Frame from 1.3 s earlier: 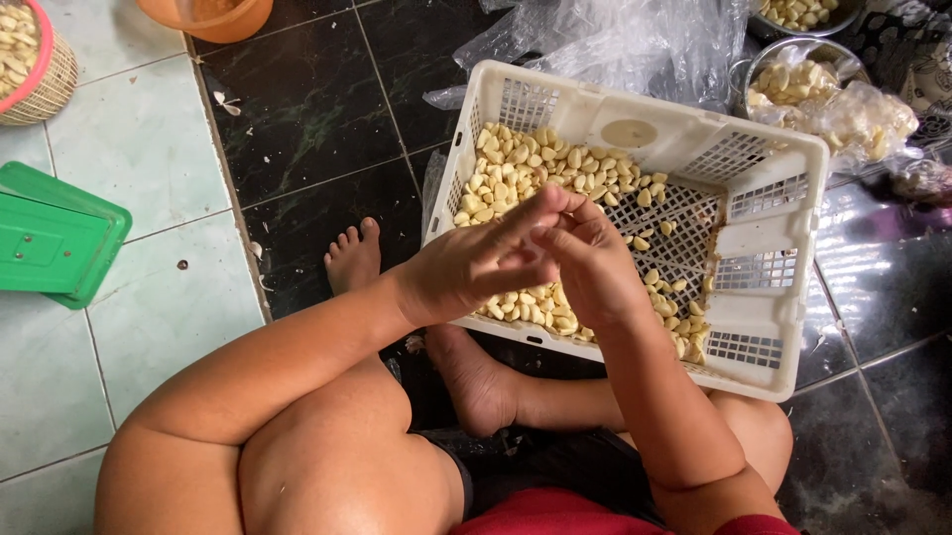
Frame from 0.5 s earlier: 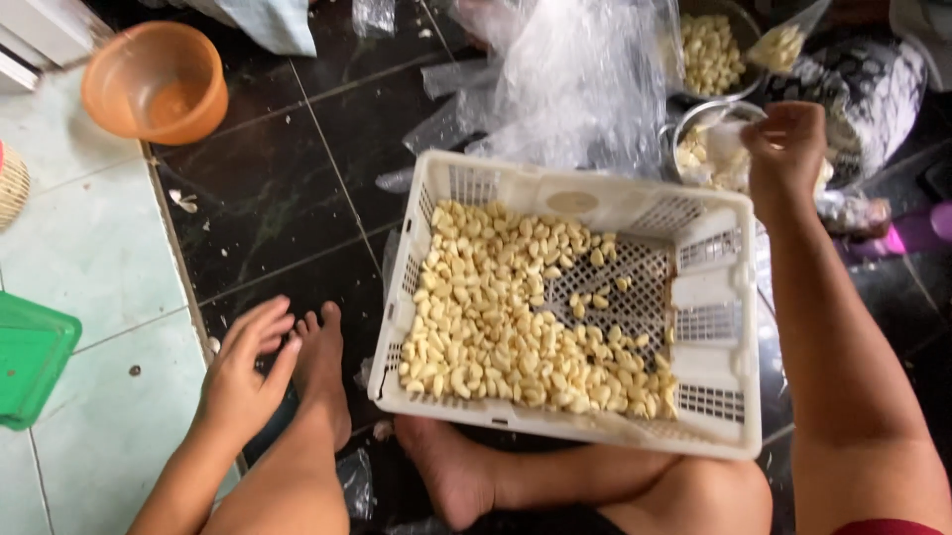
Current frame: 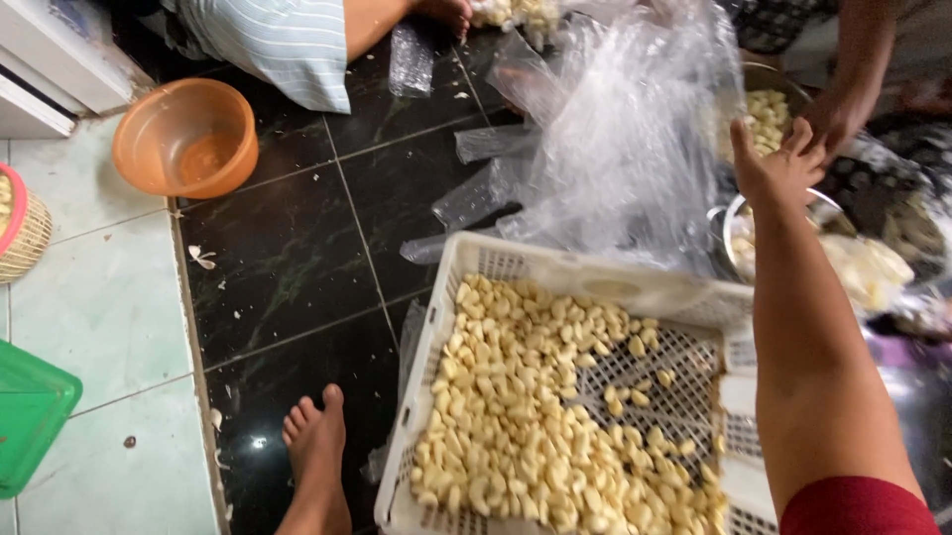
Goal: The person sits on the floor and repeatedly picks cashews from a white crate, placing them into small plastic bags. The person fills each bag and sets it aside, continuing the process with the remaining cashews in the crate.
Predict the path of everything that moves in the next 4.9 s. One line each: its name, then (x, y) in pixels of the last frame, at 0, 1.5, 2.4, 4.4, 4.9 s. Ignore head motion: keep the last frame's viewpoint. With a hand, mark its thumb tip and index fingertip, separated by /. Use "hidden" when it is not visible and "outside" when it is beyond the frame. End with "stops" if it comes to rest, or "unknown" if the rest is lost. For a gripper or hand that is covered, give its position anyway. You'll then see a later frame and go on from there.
bunch of clear plastic bags: (625, 134) (306, 347) (254, 390) (156, 323) (156, 323)
bunch of clear plastic bags: hidden (566, 167) (566, 167) (444, 116) (344, 119)
left hand: (331, 385)/(313, 398) (239, 501)/(189, 462) (51, 473)/(64, 470) (495, 234)/(543, 163) (393, 162)/(374, 157)
right hand: (738, 122)/(803, 125) (336, 395)/(309, 369) outside/(576, 492) unknown

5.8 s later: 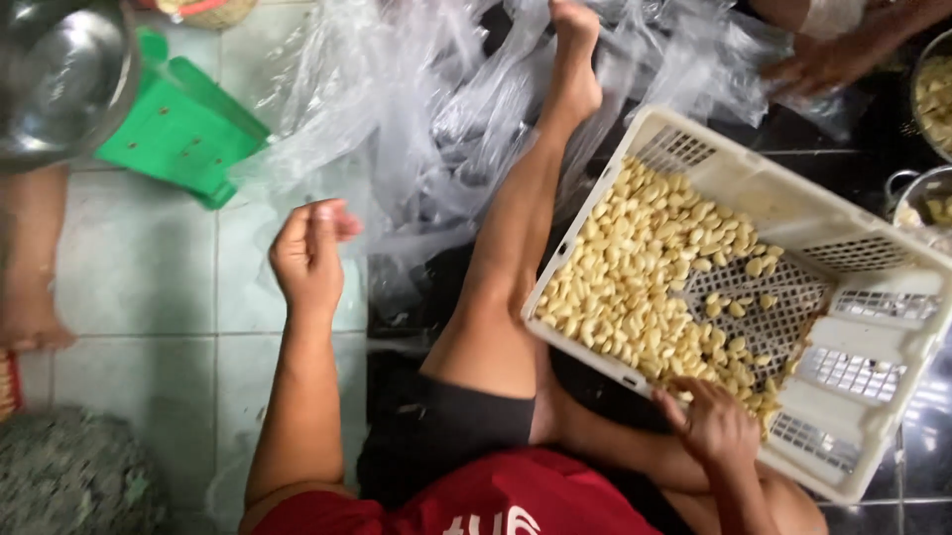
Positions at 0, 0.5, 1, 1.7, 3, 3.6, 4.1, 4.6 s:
small clear plastic bag: hidden (390, 224) (578, 248) (676, 289) (659, 337) (634, 339) (604, 300) (602, 297)
left hand: (595, 52)/(583, 1) (487, 194)/(483, 174) (534, 173)/(566, 164) (649, 253)/(631, 260) (646, 374)/(648, 365) (629, 348)/(625, 337) (588, 293)/(595, 273) (588, 281)/(588, 264)
right hand: (656, 397)/(675, 387) (651, 383)/(671, 378) (649, 382)/(663, 387) (716, 353)/(726, 358) (697, 359)/(703, 340) (625, 369)/(654, 329) (643, 307)/(659, 286) (617, 307)/(627, 280)

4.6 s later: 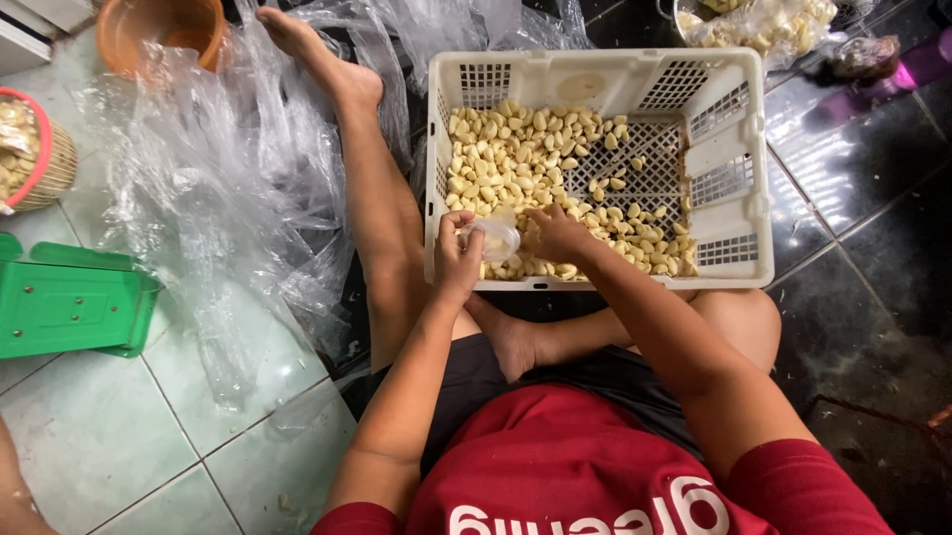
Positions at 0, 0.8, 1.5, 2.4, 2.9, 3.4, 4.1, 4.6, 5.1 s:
small clear plastic bag: (495, 238) (509, 248) (503, 249) (488, 238) (488, 239) (498, 250) (499, 262) stops
left hand: (477, 232)/(469, 218) (498, 246)/(499, 232) (509, 230)/(499, 200) (507, 241)/(508, 224) (511, 246)/(511, 228) (504, 245)/(506, 227) (483, 229)/(493, 226) stops
right hand: (524, 240)/(522, 214) (526, 173)/(534, 173) (509, 218)/(510, 213) (503, 235)/(508, 237) (512, 233)/(514, 245) (505, 240)/(507, 241) (502, 243)/(506, 231) (495, 243)/(498, 242) (517, 219)/(519, 217)

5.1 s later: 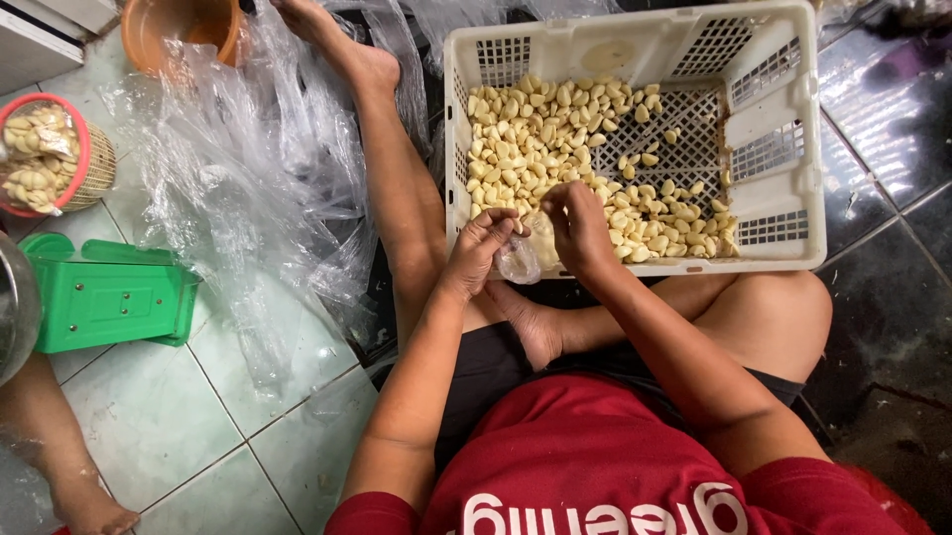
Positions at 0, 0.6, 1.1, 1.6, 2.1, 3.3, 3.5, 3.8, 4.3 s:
small clear plastic bag: (522, 253) (525, 254) (526, 219) (506, 204) (525, 217) (520, 211) (516, 211) (509, 214) (509, 220)
left hand: (512, 218)/(519, 211) (526, 221)/(522, 219) (515, 217)/(481, 182) (506, 218)/(501, 193) (531, 235)/(525, 199) (508, 207)/(494, 200) (510, 205)/(497, 200) (493, 204)/(500, 204) (495, 202)/(494, 204)
right hand: (541, 204)/(544, 202) (524, 226)/(530, 218) (552, 186)/(551, 173) (523, 235)/(523, 235) (538, 236)/(543, 225) (580, 216)/(576, 202) (534, 215)/(527, 196) (513, 208)/(505, 182) (515, 206)/(519, 198)

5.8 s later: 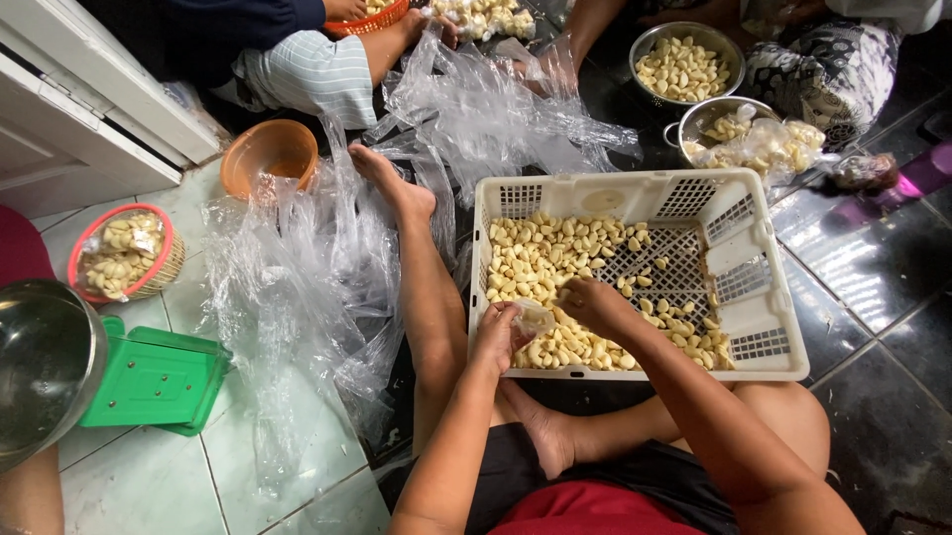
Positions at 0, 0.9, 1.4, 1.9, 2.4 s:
right hand: (559, 306)/(559, 296) (532, 316)/(536, 299) (532, 325)/(533, 297) (556, 339)/(580, 308) (573, 331)/(582, 312)

